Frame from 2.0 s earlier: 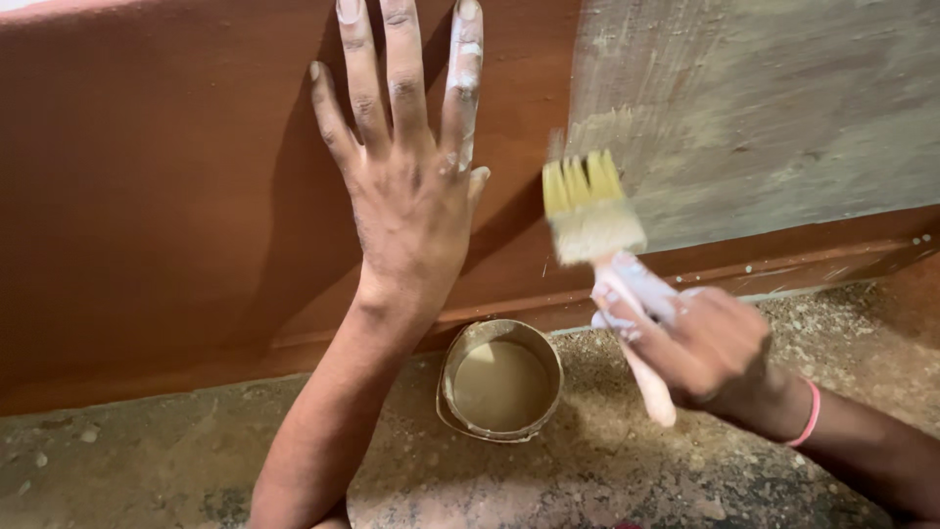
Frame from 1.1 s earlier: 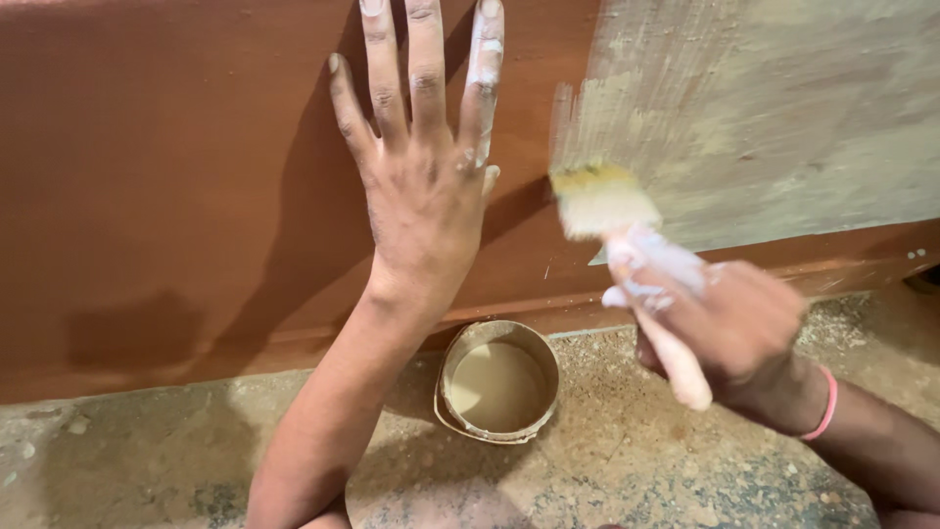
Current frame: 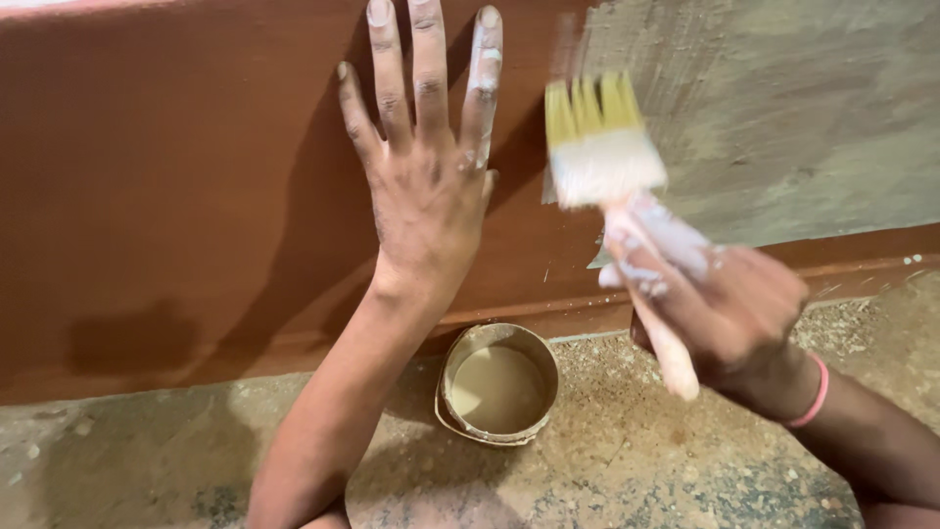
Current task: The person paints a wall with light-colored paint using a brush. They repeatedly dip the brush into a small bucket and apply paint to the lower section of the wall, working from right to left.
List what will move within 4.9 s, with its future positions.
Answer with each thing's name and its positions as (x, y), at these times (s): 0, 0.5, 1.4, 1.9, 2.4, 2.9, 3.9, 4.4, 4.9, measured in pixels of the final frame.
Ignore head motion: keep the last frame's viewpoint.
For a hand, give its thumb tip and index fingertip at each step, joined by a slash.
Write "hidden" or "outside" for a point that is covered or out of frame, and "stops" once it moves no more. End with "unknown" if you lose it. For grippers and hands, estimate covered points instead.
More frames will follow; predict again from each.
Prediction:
wide paintbrush with yellow bristles: (618, 212) (737, 30) (631, 185) (660, 197) (622, 228) (701, 136) (700, 153) (698, 126) (754, 163)
left hand: (426, 145)/(478, 34) (445, 137)/(483, 33) (445, 147)/(487, 30) (433, 141)/(488, 29) (440, 141)/(490, 38) (421, 142)/(486, 35) (446, 149)/(486, 38) (422, 153)/(485, 39) (451, 156)/(491, 45)
right hand: (630, 292)/(623, 246) (739, 201)/(741, 138) (641, 246)/(633, 224) (661, 239)/(662, 221) (643, 288)/(629, 256) (692, 262)/(710, 187) (691, 285)/(704, 214) (697, 281)/(706, 193) (726, 310)/(726, 242)

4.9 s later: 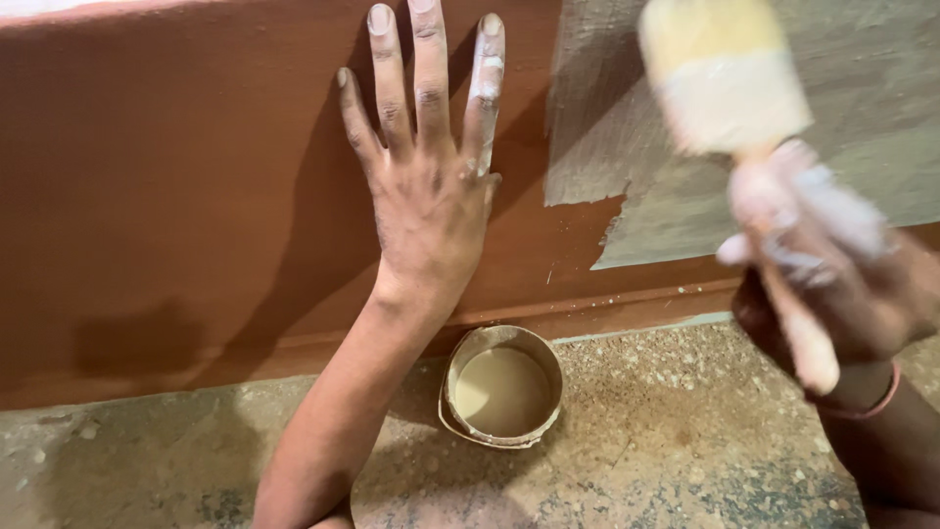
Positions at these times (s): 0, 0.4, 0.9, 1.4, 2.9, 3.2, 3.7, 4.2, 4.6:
wide paintbrush with yellow bristles: (752, 162) (662, 268) (715, 211) (654, 227) (600, 221) (588, 295) (597, 253) (667, 158) (611, 202)
left hand: (446, 157)/(482, 45) (462, 159)/(479, 41) (472, 162)/(481, 48) (453, 159)/(480, 47) (425, 150)/(478, 48) (429, 156)/(481, 47) (461, 158)/(482, 55) (437, 157)/(475, 52) (428, 160)/(479, 53)
right hand: (724, 311)/(724, 242) (679, 331)/(678, 295) (730, 313)/(730, 267) (661, 312)/(664, 283) (602, 297)/(601, 266) (597, 334)/(590, 306) (600, 318)/(598, 285) (652, 241)/(663, 218) (612, 267)/(616, 241)

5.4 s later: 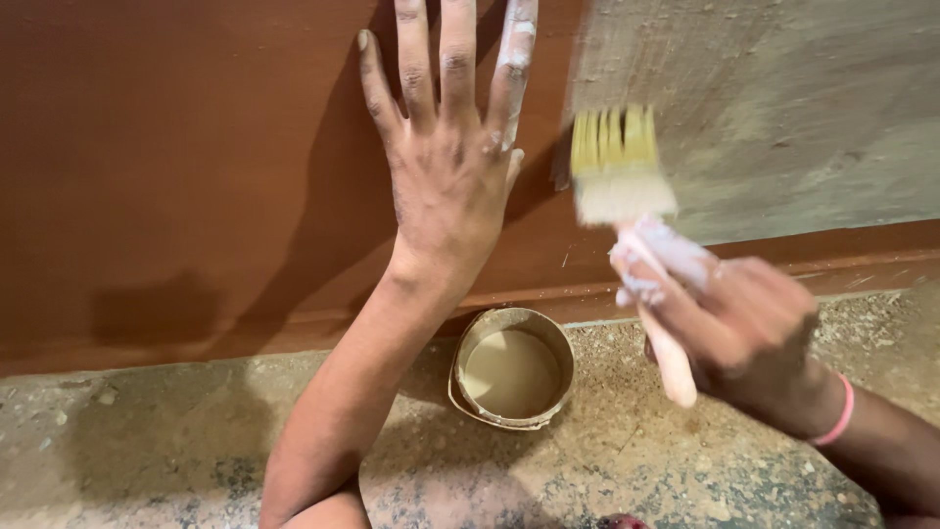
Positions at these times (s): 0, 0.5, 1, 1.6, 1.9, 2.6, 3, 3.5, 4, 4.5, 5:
wide paintbrush with yellow bristles: (632, 231) (597, 358) (589, 378) (591, 387) (592, 390) (618, 327) (623, 322) (619, 289) (649, 261) (661, 269) (619, 257)
left hand: (460, 123)/(512, 15) (460, 131)/(507, 18) (460, 129)/(512, 11) (463, 129)/(512, 14) (489, 134)/(511, 20) (513, 147)/(509, 19) (505, 143)/(508, 18) (510, 149)/(507, 17) (520, 152)/(509, 13) stops
right hand: (629, 298)/(624, 269) (607, 365)/(590, 360) (643, 410)/(601, 374) (608, 391)/(595, 393) (602, 373)/(599, 421) (629, 337)/(610, 356) (637, 326)/(618, 360) (626, 291)/(617, 333) (662, 261)/(644, 293) (663, 276)/(640, 304) (622, 265)/(612, 295)

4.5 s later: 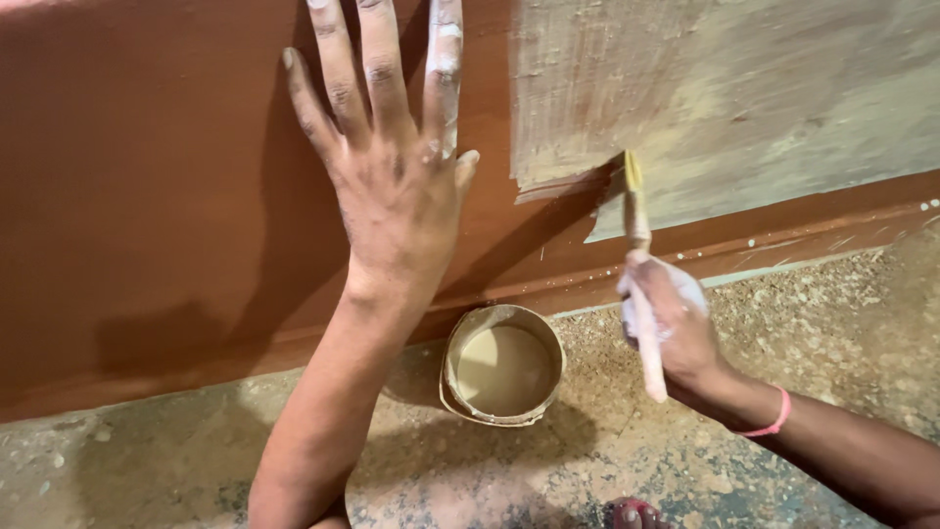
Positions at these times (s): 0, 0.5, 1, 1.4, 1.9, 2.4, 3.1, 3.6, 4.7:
wide paintbrush with yellow bristles: (639, 256) (593, 248) (584, 250) (658, 250) (571, 263) (698, 224) (587, 251) (614, 213) (703, 245)
right hand: (642, 263)/(621, 293) (596, 256)/(589, 288) (594, 257)/(587, 290) (660, 257)/(639, 286) (587, 265)/(580, 304) (710, 215)/(681, 250) (602, 246)/(588, 290) (641, 197)/(631, 236) (730, 238)/(714, 272)

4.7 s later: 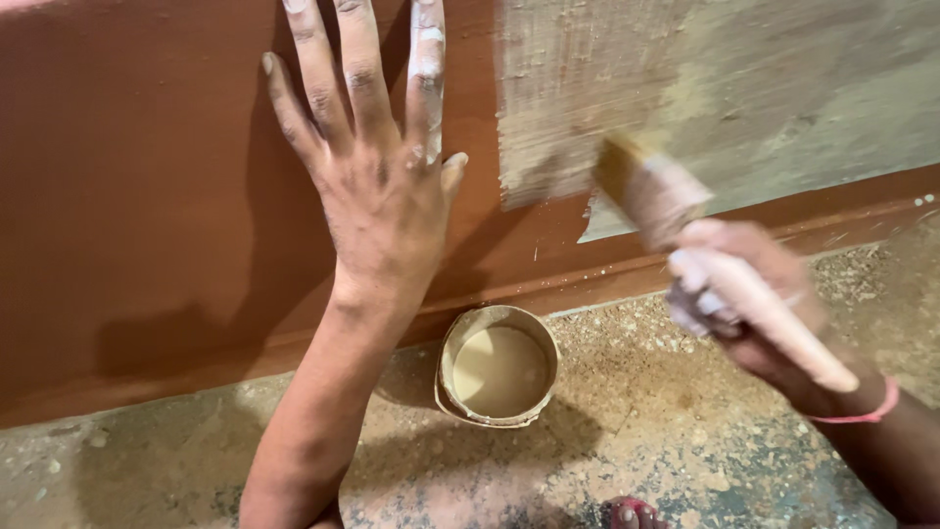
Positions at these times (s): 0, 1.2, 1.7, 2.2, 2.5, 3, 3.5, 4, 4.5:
wide paintbrush with yellow bristles: (690, 242) (593, 264) (621, 236) (630, 225) (564, 269) (551, 286) (670, 249) (578, 252) (763, 218)
right hand: (716, 235)/(702, 269) (611, 259)/(605, 298) (637, 226)/(630, 269) (639, 213)/(625, 249) (582, 266)/(576, 296) (564, 275)/(567, 319) (675, 240)/(663, 268) (591, 248)/(592, 283) (774, 214)/(743, 240)

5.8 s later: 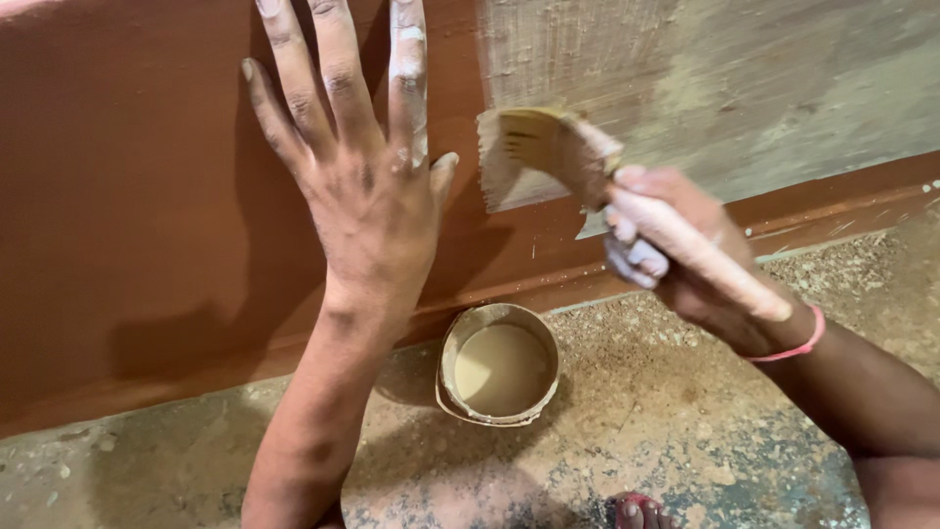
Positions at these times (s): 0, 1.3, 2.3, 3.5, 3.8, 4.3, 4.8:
wide paintbrush with yellow bristles: (615, 194) (616, 257) (590, 249) (573, 276) (541, 306) (574, 260) (673, 254)
left hand: (466, 154)/(403, 18) (467, 158)/(406, 23) (458, 158)/(408, 27) (449, 152)/(405, 30) (430, 151)/(403, 34) (446, 151)/(408, 32) (438, 152)/(402, 34)
right hand: (645, 178)/(631, 213) (636, 244)/(627, 286) (595, 239)/(571, 276) (582, 271)/(564, 311) (552, 299)/(547, 348) (591, 246)/(576, 288) (685, 249)/(653, 273)

